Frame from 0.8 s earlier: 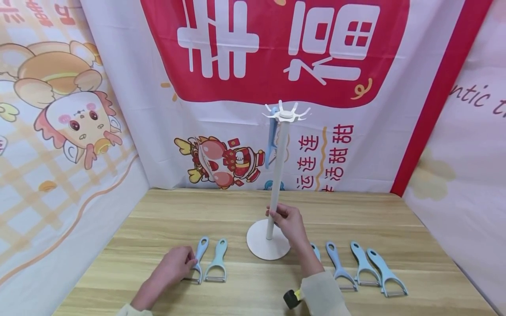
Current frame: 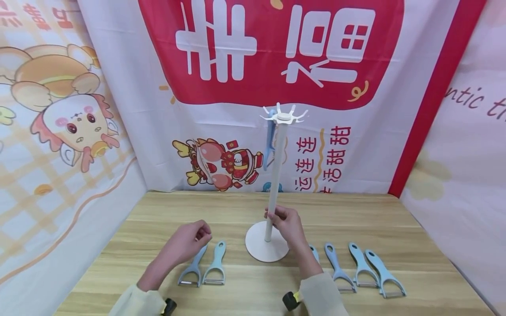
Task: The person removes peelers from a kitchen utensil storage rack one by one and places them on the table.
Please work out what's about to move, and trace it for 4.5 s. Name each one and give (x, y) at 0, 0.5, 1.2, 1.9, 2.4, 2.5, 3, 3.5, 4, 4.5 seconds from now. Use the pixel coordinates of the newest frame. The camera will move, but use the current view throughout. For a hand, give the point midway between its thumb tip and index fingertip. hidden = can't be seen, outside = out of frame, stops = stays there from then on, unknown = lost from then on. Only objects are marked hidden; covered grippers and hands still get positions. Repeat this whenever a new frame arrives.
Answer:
light blue peeler: (270, 138) (270, 138) (270, 138) (270, 139) (269, 138) (268, 137) (263, 133) (255, 140) (251, 154) (245, 167)
left hand: (208, 235) (234, 201) (259, 151) (269, 145) (270, 144) (270, 143) (264, 137) (256, 144) (253, 157) (245, 171)

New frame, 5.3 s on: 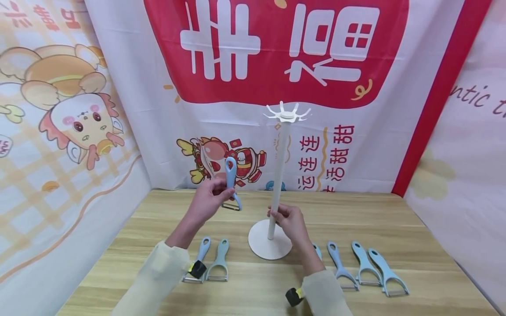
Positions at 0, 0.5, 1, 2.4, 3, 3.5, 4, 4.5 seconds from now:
light blue peeler: (231, 183) (217, 196) (208, 213) (183, 245) (180, 252) (182, 256) stops
left hand: (231, 187) (218, 201) (207, 217) (184, 248) (178, 255) stops

